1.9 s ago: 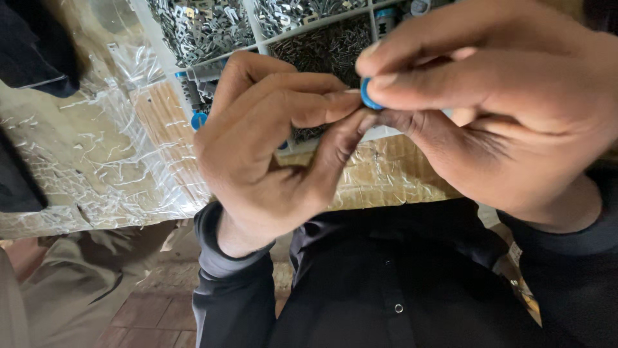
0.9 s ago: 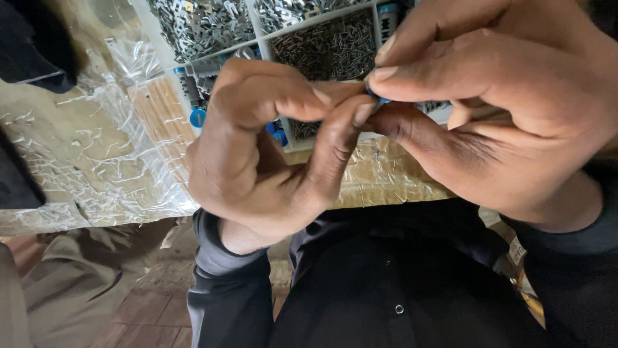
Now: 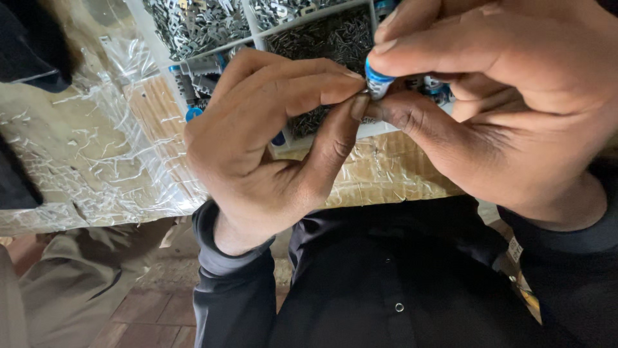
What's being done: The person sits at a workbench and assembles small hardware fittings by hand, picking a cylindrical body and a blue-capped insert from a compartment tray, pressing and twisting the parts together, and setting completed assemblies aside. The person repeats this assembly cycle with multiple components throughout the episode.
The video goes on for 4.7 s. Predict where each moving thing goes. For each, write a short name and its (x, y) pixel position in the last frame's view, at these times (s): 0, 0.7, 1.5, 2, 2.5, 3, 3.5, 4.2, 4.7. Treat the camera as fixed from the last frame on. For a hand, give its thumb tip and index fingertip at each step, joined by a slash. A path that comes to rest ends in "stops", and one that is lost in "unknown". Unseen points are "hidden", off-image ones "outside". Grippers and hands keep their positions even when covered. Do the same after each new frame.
blue-capped grey lock cylinder: (378, 79) (393, 56) (382, 75) (354, 94) (587, 212) (450, 228) outside (530, 217) (431, 255)
two black-headed keys on a ring: hidden hidden hidden hidden hidden hidden (606, 167) (517, 157) (517, 157)
left hand: (361, 106)/(341, 92) (346, 73)/(332, 61) (362, 93)/(350, 79) (343, 103)/(316, 91) outside (608, 121)/outside (500, 195)/(554, 185) (352, 201)/(353, 192) (381, 198)/(362, 159)
right hand: (388, 103)/(388, 53) (393, 91)/(404, 21) (393, 91)/(407, 49) (365, 102)/(366, 75) (549, 232)/(609, 213) (452, 243)/(472, 226) outside (506, 238)/(554, 205) (428, 261)/(439, 240)

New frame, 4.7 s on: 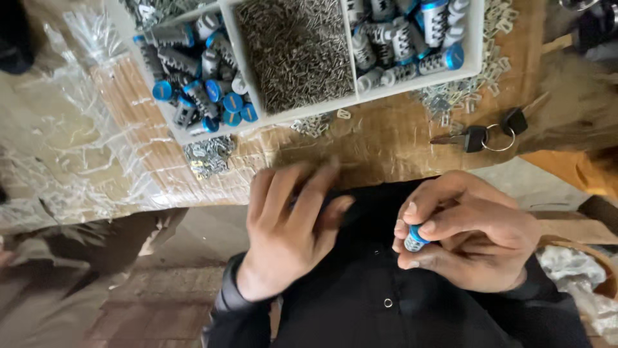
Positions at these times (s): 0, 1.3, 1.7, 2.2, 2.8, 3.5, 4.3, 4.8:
blue-capped grey lock cylinder: (415, 239) (383, 213) (346, 230) (358, 233) (379, 227) (400, 226) (381, 231) (382, 228)
left hand: (364, 182)/(343, 142) (371, 221)/(372, 216) (325, 217)/(301, 191) (288, 190)/(246, 159) (285, 218)/(269, 216) (268, 230)/(282, 232) (291, 209)/(286, 209) (376, 232)/(372, 227)
right hand: (412, 245)/(423, 223) (384, 232)/(386, 200) (354, 250)/(345, 222) (363, 253)/(360, 221) (380, 245)/(379, 209) (399, 238)/(402, 209) (380, 246)/(378, 213) (388, 243)/(387, 217)

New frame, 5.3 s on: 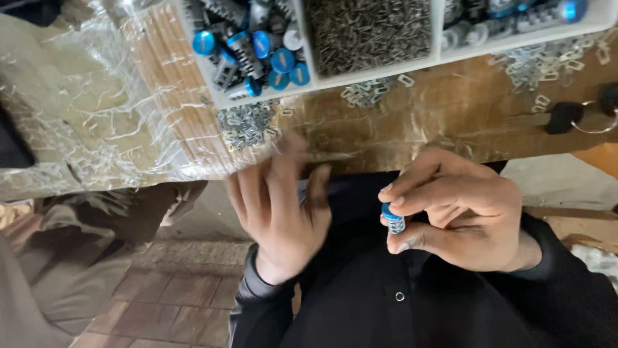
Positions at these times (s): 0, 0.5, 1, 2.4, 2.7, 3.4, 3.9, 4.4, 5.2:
blue-capped grey lock cylinder: (394, 219) (446, 211) (402, 238) (459, 212) (425, 203) (498, 215) (499, 223) (479, 246) (429, 238)
left hand: (335, 178)/(306, 152) (414, 225)/(416, 222) (395, 251)/(396, 242) (345, 149)/(344, 147) (305, 182)/(308, 183) (464, 128)/(457, 83) (466, 155)/(467, 98) (440, 167)/(456, 138) (437, 240)/(433, 208)
right hand: (400, 241)/(398, 210) (451, 231)/(458, 195) (415, 264)/(401, 229) (455, 231)/(464, 187) (428, 223)/(433, 180) (491, 239)/(503, 199) (493, 242)/(506, 207) (472, 262)/(487, 227) (445, 252)/(440, 216)

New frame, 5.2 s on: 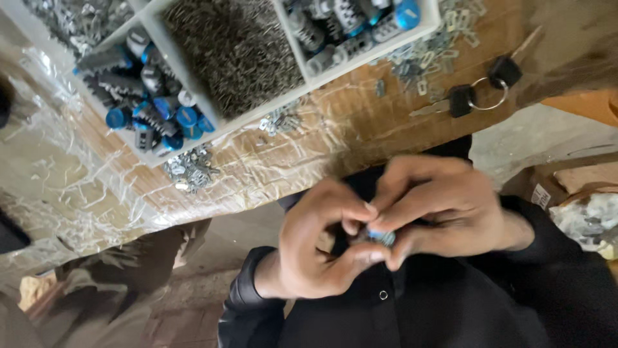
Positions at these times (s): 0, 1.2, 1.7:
blue-capped grey lock cylinder: (380, 235) (362, 201) (378, 236)
left hand: (386, 235)/(371, 207) (324, 224)/(320, 226) (378, 233)/(370, 216)
right hand: (398, 244)/(384, 211) (368, 225)/(363, 184) (397, 246)/(386, 209)

